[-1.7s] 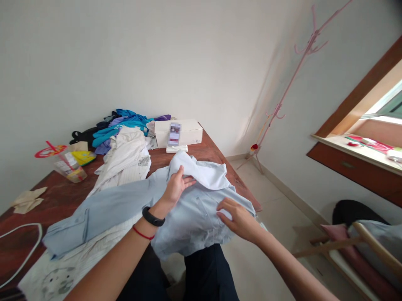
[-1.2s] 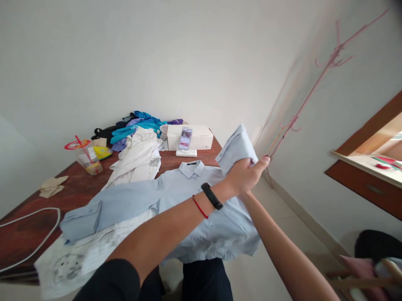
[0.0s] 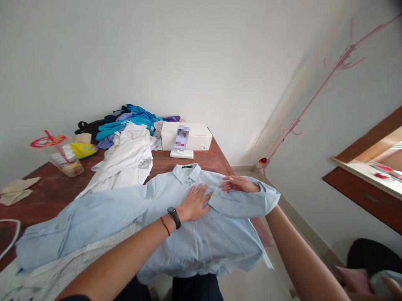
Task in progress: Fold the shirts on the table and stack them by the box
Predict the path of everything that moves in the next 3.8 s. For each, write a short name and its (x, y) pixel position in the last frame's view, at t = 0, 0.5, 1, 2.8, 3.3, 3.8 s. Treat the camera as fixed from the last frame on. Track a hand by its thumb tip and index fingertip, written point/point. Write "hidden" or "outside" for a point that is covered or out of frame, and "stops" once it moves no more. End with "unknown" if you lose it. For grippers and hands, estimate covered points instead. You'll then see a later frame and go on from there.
light blue button-up shirt: (198, 224) (198, 220) (198, 215) (197, 220) (199, 225) (204, 238)
left hand: (209, 205)/(214, 193) (214, 174)/(215, 171) (215, 171)/(221, 169) (223, 188)/(226, 183) (225, 200)/(225, 199) (210, 144)/(208, 132)
right hand: (230, 179)/(223, 179) (220, 182)/(218, 184) (219, 186)/(218, 185) (223, 190)/(222, 180) (227, 178)/(226, 175) (212, 198)/(209, 193)

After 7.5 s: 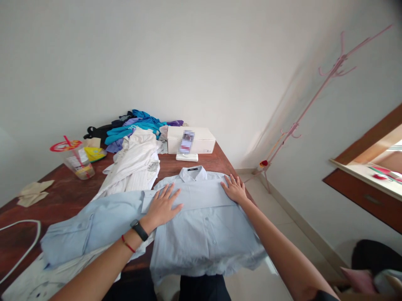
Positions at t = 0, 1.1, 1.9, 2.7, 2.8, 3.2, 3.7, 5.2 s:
light blue button-up shirt: (201, 217) (206, 219) (214, 217) (208, 224) (207, 223) (204, 213) stops
left hand: (181, 204)/(181, 190) (225, 185)/(225, 180) (238, 177)/(236, 178) (228, 193)/(229, 186) (220, 191)/(222, 184) (189, 201)/(189, 188) (193, 189)/(193, 178) (171, 200)/(171, 191)
right hand: (222, 183)/(226, 176) (248, 203)/(243, 200) (250, 201)/(243, 198) (239, 189)/(237, 186) (229, 186)/(228, 181) (220, 188)/(223, 180) (221, 180)/(224, 174) (220, 180)/(224, 174)

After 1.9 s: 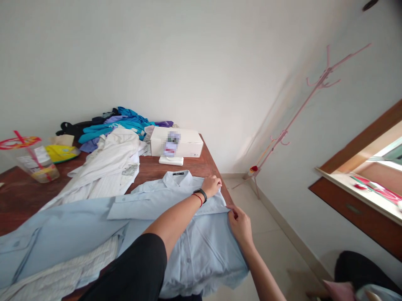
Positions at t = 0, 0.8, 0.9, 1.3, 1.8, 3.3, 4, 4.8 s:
light blue button-up shirt: (192, 230) (184, 238) (182, 237) (182, 224) stops
left hand: (222, 184)/(221, 185) (208, 203)/(211, 195) (200, 200)/(204, 192) (166, 210)/(167, 195) (172, 196)/(174, 184) (144, 210)/(146, 198) (144, 211)/(145, 198) (142, 208)/(145, 197)
right hand: (231, 212)/(225, 208) (221, 198)/(220, 195) (211, 195)/(211, 189) (202, 196)/(207, 187) (204, 187)/(209, 181) (204, 187)/(209, 180) (204, 187)/(209, 181) (207, 186)/(210, 181)

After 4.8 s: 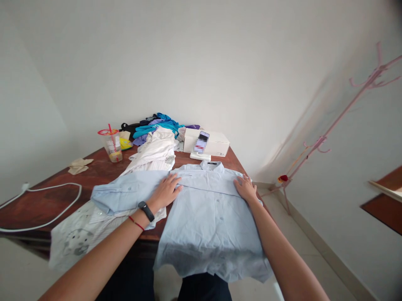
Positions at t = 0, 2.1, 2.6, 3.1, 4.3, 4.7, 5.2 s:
left hand: (181, 186)/(182, 179) (51, 169)/(69, 160) (64, 134)/(88, 131) unknown
right hand: (235, 180)/(237, 177) (206, 183)/(205, 174) (169, 191)/(172, 178) (235, 148)/(220, 151) (247, 177)/(246, 178) (244, 183)/(246, 185) (242, 180)/(245, 176)

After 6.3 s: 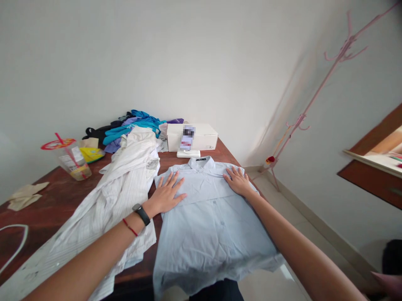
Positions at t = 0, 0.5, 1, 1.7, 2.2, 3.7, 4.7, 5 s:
light blue button-up shirt: (210, 211) (210, 211) (210, 211) (210, 211) (210, 211) (210, 211) (213, 214) (206, 218)
left hand: (185, 194)/(185, 179) (179, 192)/(176, 178) (179, 192)/(176, 179) unknown
right hand: (224, 175)/(226, 170) (225, 175)/(227, 170) (225, 176)/(227, 171) (225, 176)/(227, 171) (225, 176)/(227, 171) (222, 179)/(224, 170) (239, 178)/(238, 178) (220, 177)/(221, 176)

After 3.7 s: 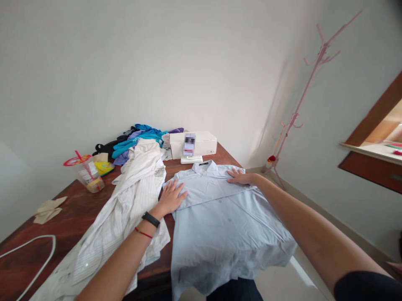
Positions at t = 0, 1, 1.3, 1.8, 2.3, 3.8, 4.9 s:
light blue button-up shirt: (220, 211) (220, 214) (214, 217) (209, 220) (212, 220) (209, 222) (209, 209)
left hand: (187, 193)/(184, 183) (191, 192)/(194, 184) (191, 193)/(194, 185) (192, 194)/(195, 187) (193, 196)/(194, 190) (213, 167)/(211, 162) (225, 181)/(224, 172)
right hand: (226, 180)/(227, 171) (241, 177)/(240, 178) (223, 178)/(224, 177) (207, 189)/(210, 185) (247, 221)/(248, 212) (242, 232)/(236, 221) (237, 240)/(225, 212)

